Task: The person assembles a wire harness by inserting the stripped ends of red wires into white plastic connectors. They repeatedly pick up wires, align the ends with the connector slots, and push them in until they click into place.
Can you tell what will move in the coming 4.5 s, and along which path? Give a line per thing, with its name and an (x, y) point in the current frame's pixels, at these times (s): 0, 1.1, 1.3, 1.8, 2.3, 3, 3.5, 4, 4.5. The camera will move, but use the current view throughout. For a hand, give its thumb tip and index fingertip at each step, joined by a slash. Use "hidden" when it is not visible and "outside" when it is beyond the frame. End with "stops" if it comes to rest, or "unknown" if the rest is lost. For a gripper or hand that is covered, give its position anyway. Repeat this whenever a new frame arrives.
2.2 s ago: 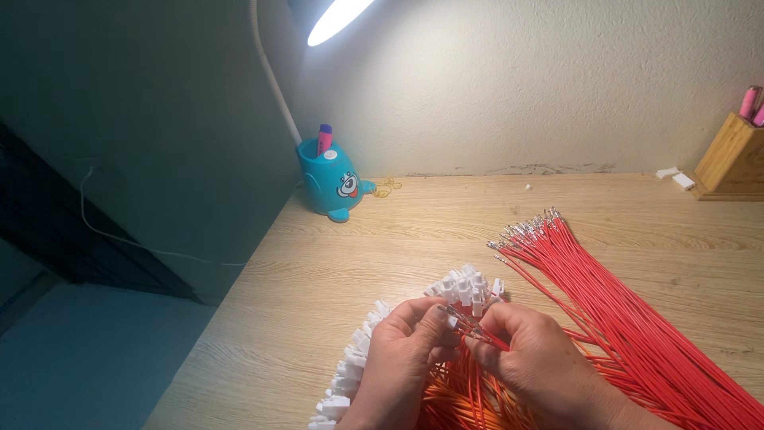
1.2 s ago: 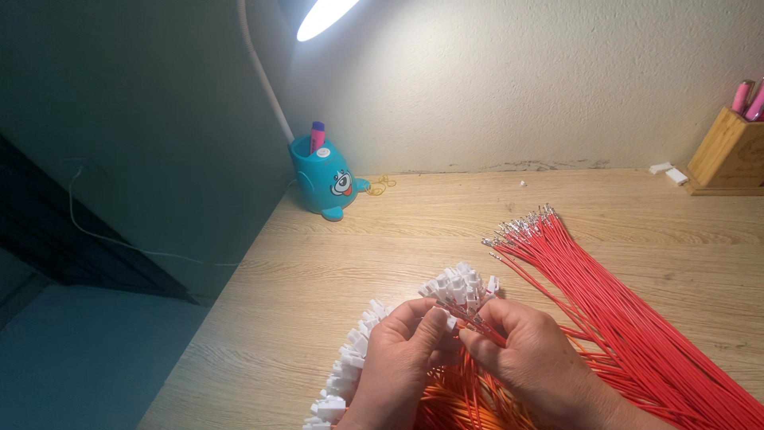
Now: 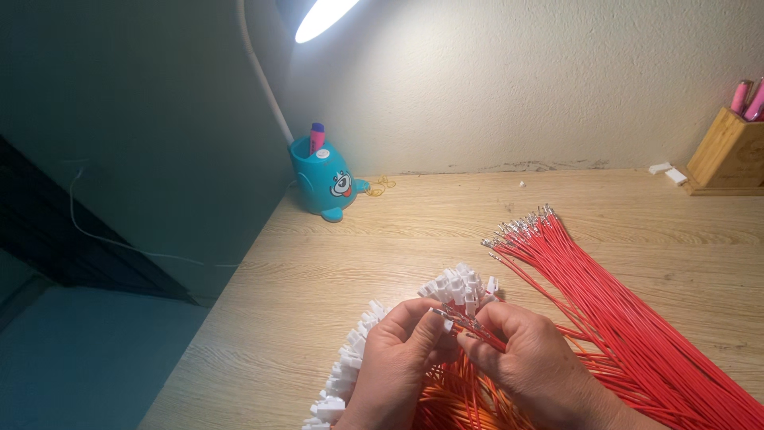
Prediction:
right hand: (462, 338)/(480, 353) (460, 341)/(473, 347) (457, 337)/(463, 349) (462, 343)/(475, 346) (463, 344)/(474, 347) (458, 337)/(470, 346) (466, 331)/(473, 343) (469, 337)/(475, 348) (469, 339)/(472, 341)

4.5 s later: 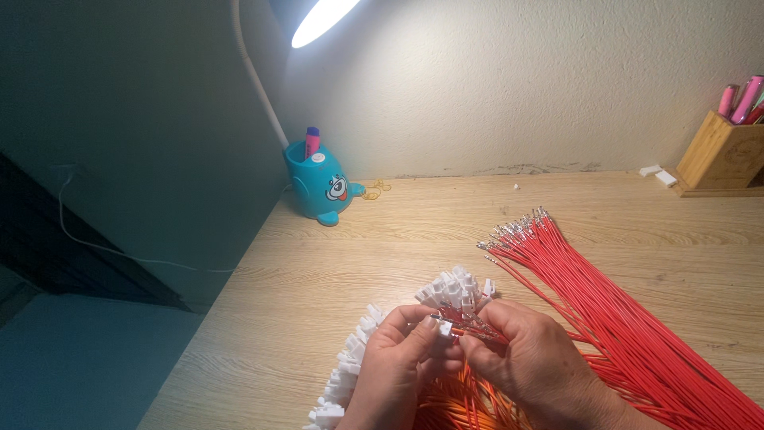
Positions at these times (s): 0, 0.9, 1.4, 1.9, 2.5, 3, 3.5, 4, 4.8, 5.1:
small bunch of red wires with metal terminals: (487, 332) (486, 334) (487, 337) (488, 332) (489, 331) (489, 339) (488, 339) (485, 329) (487, 333) (525, 290)
left hand: (435, 321)/(434, 317) (439, 322)/(436, 322) (440, 323)/(439, 323) (437, 321)/(435, 318) (433, 319)/(435, 315) (441, 325)/(437, 319) (444, 327)/(439, 326) (440, 323)/(439, 322) (443, 324)/(439, 324) (398, 293)/(385, 253)
right hand: (468, 343)/(470, 345) (465, 341)/(470, 351) (463, 347)/(478, 353) (467, 340)/(472, 346) (473, 341)/(478, 348) (464, 350)/(461, 351) (456, 349)/(475, 359) (465, 337)/(477, 352) (464, 335)/(472, 353) (497, 297)/(490, 303)

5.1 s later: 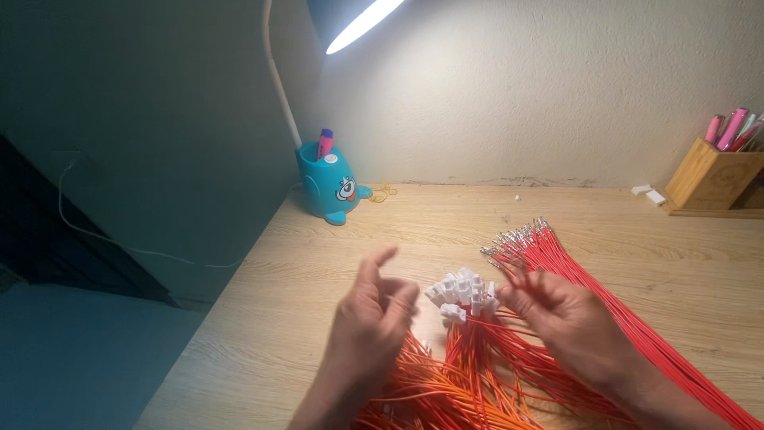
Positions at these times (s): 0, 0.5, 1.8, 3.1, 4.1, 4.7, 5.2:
small bunch of red wires with metal terminals: (531, 290) (470, 382) (539, 308) (520, 305) (536, 292) (520, 314) (521, 314)
white plastic connector with orange wire: hidden hidden hidden (453, 312) (478, 299) stops
left hand: (414, 287)/(400, 251) (412, 339)/(423, 328) (516, 319)/(506, 300) (455, 312)/(451, 311) (483, 298)/(473, 299) (477, 300)/(464, 296) (481, 304)/(466, 298)
right hand: (505, 295)/(498, 301) (457, 371)/(440, 354) (534, 317)/(524, 332) (508, 304)/(507, 318) (510, 290)/(503, 305) (496, 313)/(508, 331) (499, 314)/(504, 329)

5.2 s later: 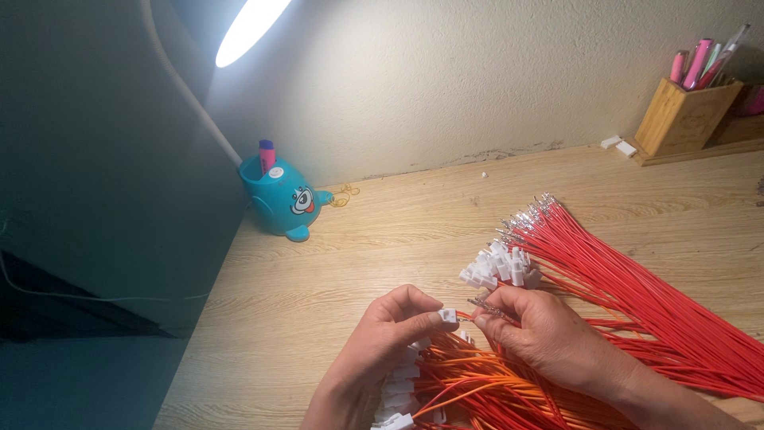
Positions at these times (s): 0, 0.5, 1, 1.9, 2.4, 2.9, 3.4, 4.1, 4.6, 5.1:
small bunch of red wires with metal terminals: (499, 314) (501, 314) (501, 317) (501, 315) (500, 303) (495, 308) (493, 313) (506, 303) stops
white plastic connector with orange wire: (448, 315) (454, 316) (457, 317) (463, 319) (462, 304) (461, 292) hidden hidden hidden hidden
left hand: (452, 320)/(436, 315) (452, 318)/(444, 314) (451, 321)/(446, 314) (462, 324)/(458, 320) (450, 309)/(454, 305) (423, 312)/(433, 285) (411, 319)/(399, 337) (443, 297)/(442, 293) (450, 305)/(445, 294) (451, 302)/(449, 290)
right hand: (475, 318)/(483, 333) (481, 322)/(497, 333) (481, 322)/(490, 331) (483, 323)/(497, 337) (492, 312)/(482, 293) (477, 318)/(486, 330) (483, 318)/(502, 333) (490, 312)/(485, 314) (486, 316)/(484, 318) (486, 314)/(484, 320)

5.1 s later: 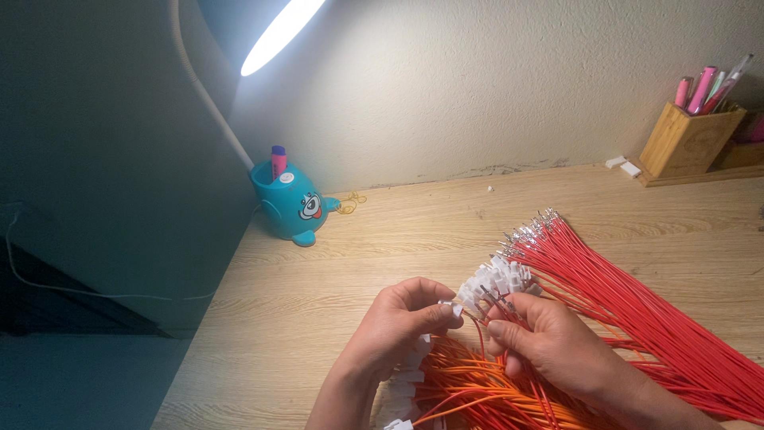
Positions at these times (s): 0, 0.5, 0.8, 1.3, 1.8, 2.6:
right hand: (488, 325)/(486, 331) (484, 327)/(476, 325) (483, 323)/(484, 338) (480, 317)/(503, 342) (478, 313)/(495, 337) (478, 313)/(502, 339)

